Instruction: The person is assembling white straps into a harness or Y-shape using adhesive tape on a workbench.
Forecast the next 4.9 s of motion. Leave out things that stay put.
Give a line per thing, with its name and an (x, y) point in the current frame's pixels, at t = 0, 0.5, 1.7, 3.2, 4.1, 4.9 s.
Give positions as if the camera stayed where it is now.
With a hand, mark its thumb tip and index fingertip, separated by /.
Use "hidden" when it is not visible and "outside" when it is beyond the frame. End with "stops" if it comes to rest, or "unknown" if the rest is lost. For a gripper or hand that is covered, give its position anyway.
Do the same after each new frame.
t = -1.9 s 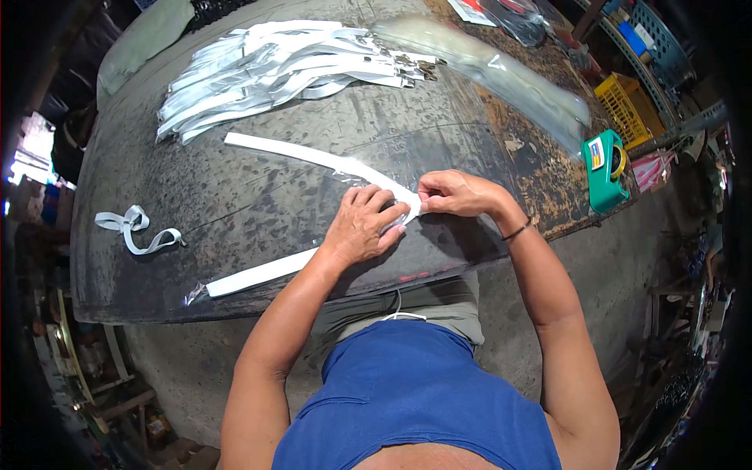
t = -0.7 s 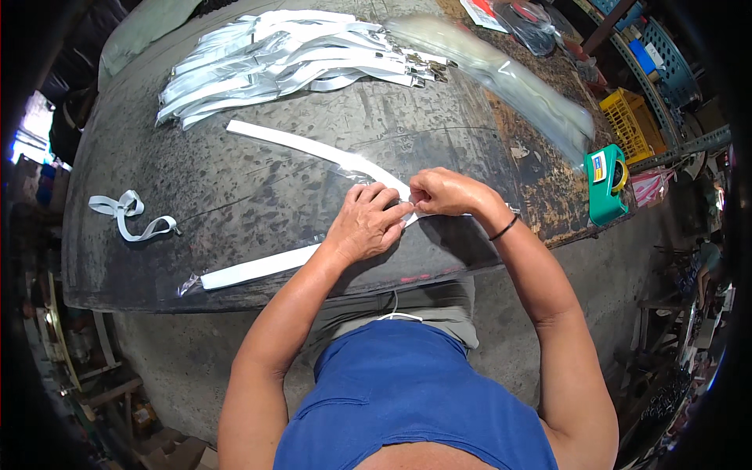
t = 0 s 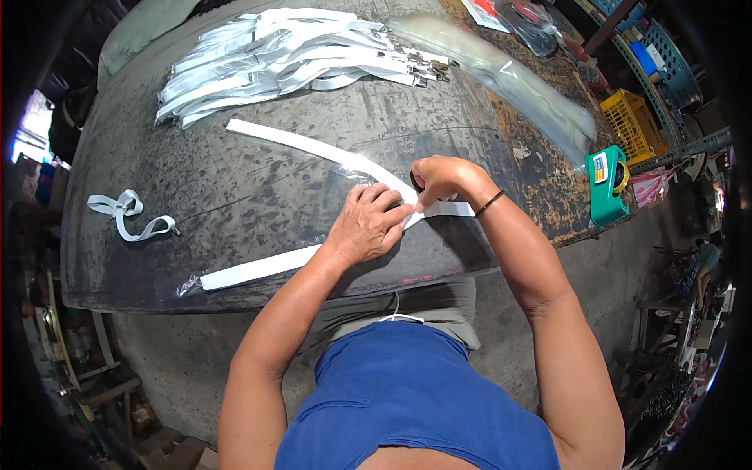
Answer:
white Y-shaped suspenders: (412, 202) (417, 206) (410, 205) (449, 189) (448, 196) (452, 194)
clear plastic sleeve: (275, 263) (275, 263) (275, 263) (302, 252) (289, 264) (297, 259)
left hand: (395, 226)/(411, 208) (400, 226)/(410, 209) (397, 222)/(401, 203) (270, 287)/(262, 271) (185, 291)/(178, 306) (187, 292)/(184, 305)
right hand: (425, 206)/(427, 194) (419, 200)/(428, 186) (417, 204)/(430, 187) (420, 244)/(422, 199) (396, 259)/(394, 218) (398, 257)/(397, 219)

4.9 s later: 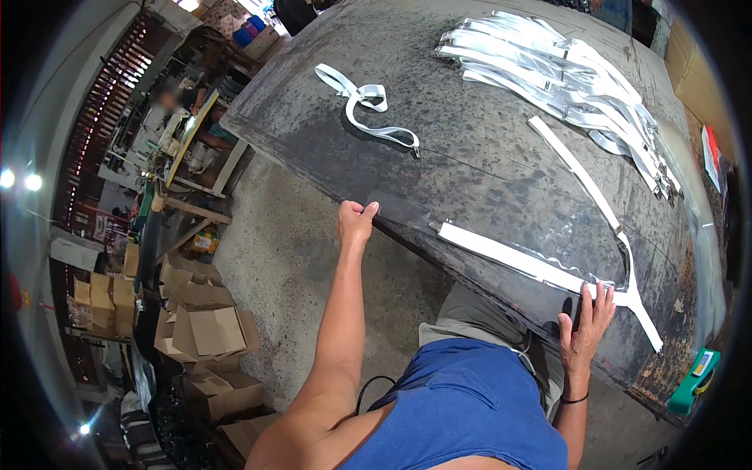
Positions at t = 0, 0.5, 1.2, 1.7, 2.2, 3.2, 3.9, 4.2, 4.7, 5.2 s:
white Y-shaped suspenders: (631, 298) (630, 296) (630, 295) (630, 296) (628, 292) (630, 296) (622, 288) (606, 282) stops
clear plastic sleeve: (508, 256) (507, 256) (518, 260) (518, 261) (514, 258) (499, 255) (529, 265) (513, 256) stops
left hand: (371, 202)/(358, 209) (405, 201)/(399, 202) (482, 271)/(480, 256) (484, 280)/(484, 254) (483, 281)/(485, 255) (483, 280)/(488, 251) (466, 268)/(470, 245) (452, 256)/(461, 234) (460, 258)/(465, 238) (462, 259)/(466, 238)
right hand: (564, 314)/(587, 285) (564, 312)/(587, 285) (560, 315)/(582, 289) (550, 318)/(568, 292) (527, 307)/(541, 277) (489, 290)/(498, 255) (650, 375)/(645, 377) unknown

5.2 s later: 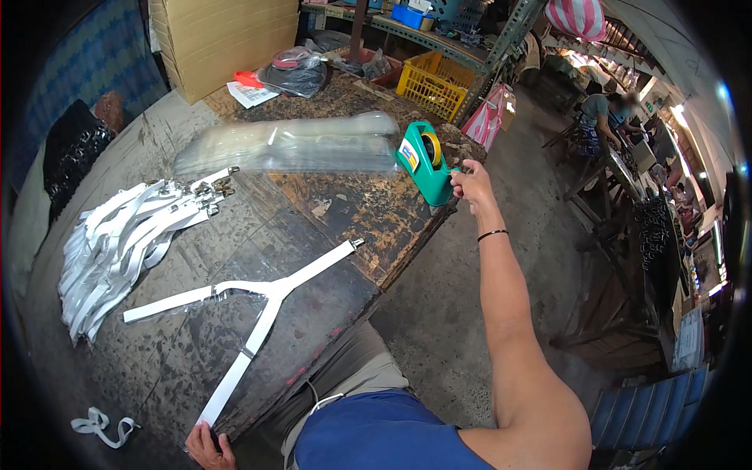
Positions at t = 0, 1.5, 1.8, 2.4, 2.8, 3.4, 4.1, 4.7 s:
white Y-shaped suspenders: (278, 289) (283, 282) (282, 282) (283, 283) (280, 282) (263, 308) (255, 319) (254, 318)
clear plastic sleeve: (229, 382) (228, 385) (228, 384) (229, 388) (226, 385) (223, 401) (228, 394) (224, 399)
piece of clear tape: (452, 172) (376, 335) (374, 334) (386, 341) (380, 343) (219, 394) (214, 410) (213, 409)
left hand: (222, 434)/(205, 424) (221, 438)/(202, 423) (221, 438)/(203, 424) (222, 440)/(203, 425) (220, 439)/(200, 424) (236, 431)/(214, 420) stops
right hand: (452, 171)/(461, 162) (377, 344)/(379, 338) (377, 340)/(381, 328) (386, 334)/(391, 347) (380, 343)/(383, 346) (223, 393)/(222, 387) (218, 408)/(218, 402) (218, 409)/(216, 399)

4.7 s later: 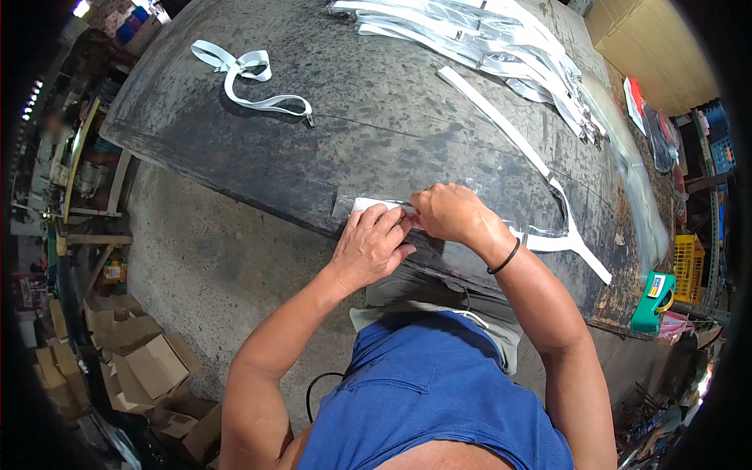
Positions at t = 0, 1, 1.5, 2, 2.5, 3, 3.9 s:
white Y-shaped suspenders: (573, 241) (581, 244) (566, 243) (565, 243) (594, 251) stops
clear plastic sleeve: (441, 224) (466, 226) (491, 254) stops
clear plastic sleeve: (497, 117) (497, 117) (497, 117) (498, 146) (502, 160) (483, 155) (483, 145)
left hand: (405, 252)/(413, 221) (408, 250)/(410, 215) (428, 151)/(431, 122) (466, 139)/(467, 103) (435, 130)/(430, 91) (376, 82)/(344, 75) (387, 83)/(390, 98)
right hand: (419, 219)/(425, 210) (418, 276)/(425, 223) (569, 272)/(593, 257) unknown

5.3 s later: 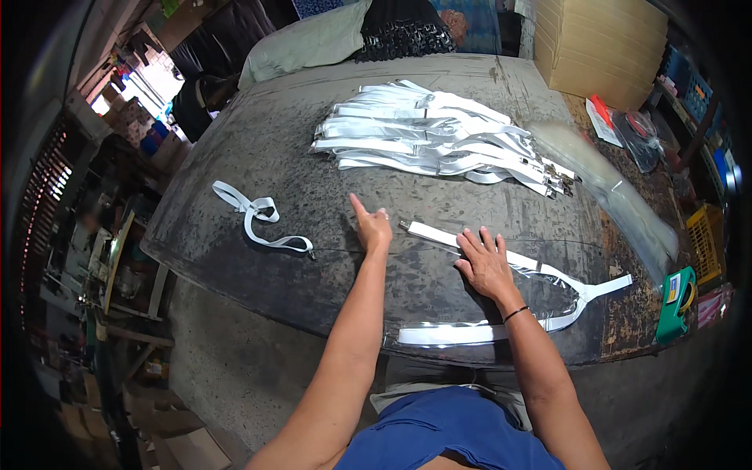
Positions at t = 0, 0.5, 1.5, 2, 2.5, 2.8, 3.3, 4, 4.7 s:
clear plastic sleeve: (452, 240) (451, 240) (446, 239) (450, 240) (473, 247) stops
left hand: (381, 213)/(344, 194) (378, 204)/(348, 211) (335, 192)/(353, 197) (347, 194)/(359, 201) (420, 221)/(415, 212) (440, 247)/(437, 226) (445, 260)/(437, 227) (446, 263)/(441, 229) (445, 263)/(446, 238)

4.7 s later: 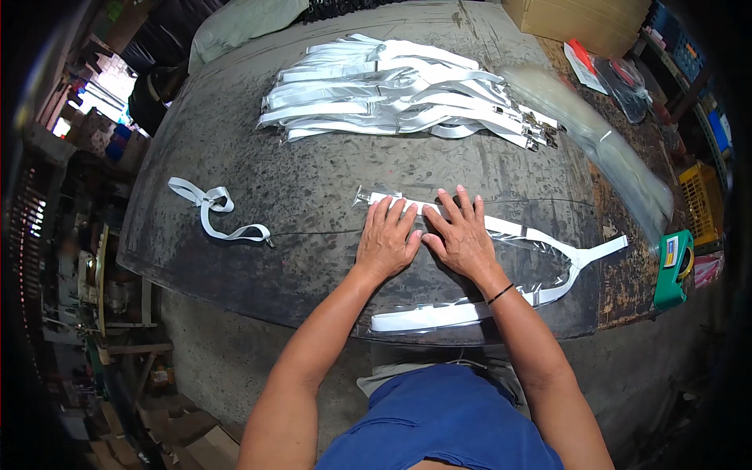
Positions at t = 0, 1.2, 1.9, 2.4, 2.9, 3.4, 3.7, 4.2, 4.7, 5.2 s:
white Y-shaped suspenders: (579, 257) (549, 248) (549, 246) (549, 244) (543, 246) (559, 242) (561, 245) (565, 246) (569, 251) (539, 240)
clear plastic sleeve: (444, 216) (443, 210) (443, 208) (442, 206) (435, 210) (446, 204) (448, 206) (453, 206) (458, 208) (461, 218)
piece of clear tape: hidden (679, 289) (679, 279) (674, 290) (668, 296) (534, 344) (524, 341) (530, 358) (531, 363) (542, 264)
left hand: (416, 234)/(414, 206) (389, 224)/(393, 198) unknown
right hand: (427, 236)/(427, 208) (686, 291)/(683, 292) (677, 283)/(684, 280) (676, 292)/(678, 291) (665, 306)/(680, 296) (535, 353)/(539, 343) (521, 361)/(523, 354) (533, 356)/(527, 359) (533, 360)/(533, 361) (541, 272)/(544, 273)

